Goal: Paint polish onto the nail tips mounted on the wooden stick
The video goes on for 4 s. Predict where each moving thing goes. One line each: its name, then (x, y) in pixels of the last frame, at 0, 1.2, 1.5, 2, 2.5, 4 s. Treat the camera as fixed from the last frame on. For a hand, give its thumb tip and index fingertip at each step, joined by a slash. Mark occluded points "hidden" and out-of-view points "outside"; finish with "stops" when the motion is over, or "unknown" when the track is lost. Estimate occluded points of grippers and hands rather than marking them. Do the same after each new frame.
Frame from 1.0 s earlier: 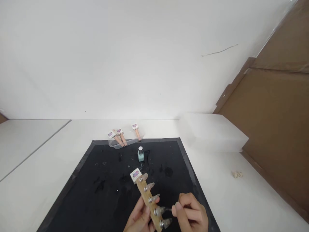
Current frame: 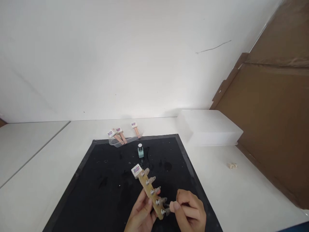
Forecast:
nail polish brush with pink cap: (181, 209) (177, 202) (175, 203) (181, 200) (180, 194) (175, 206)
right hand: (175, 199)/(179, 215) (174, 193)/(172, 210) (172, 194)/(171, 206) (177, 190)/(173, 208) (175, 182)/(175, 199) (169, 197)/(173, 210)

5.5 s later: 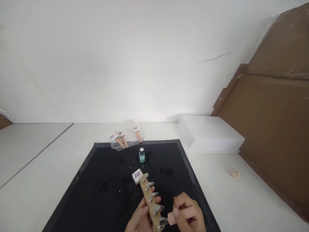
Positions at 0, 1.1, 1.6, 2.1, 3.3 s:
nail polish brush with pink cap: (178, 216) (185, 217) (181, 220) (187, 217) (175, 208)
right hand: (173, 204)/(174, 220) (181, 203)/(183, 223) (173, 209)/(179, 225) (180, 200)/(185, 223) (171, 205)/(172, 214)

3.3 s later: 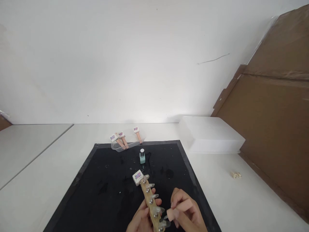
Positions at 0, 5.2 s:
right hand: (172, 207)/(173, 215) (175, 193)/(175, 203)

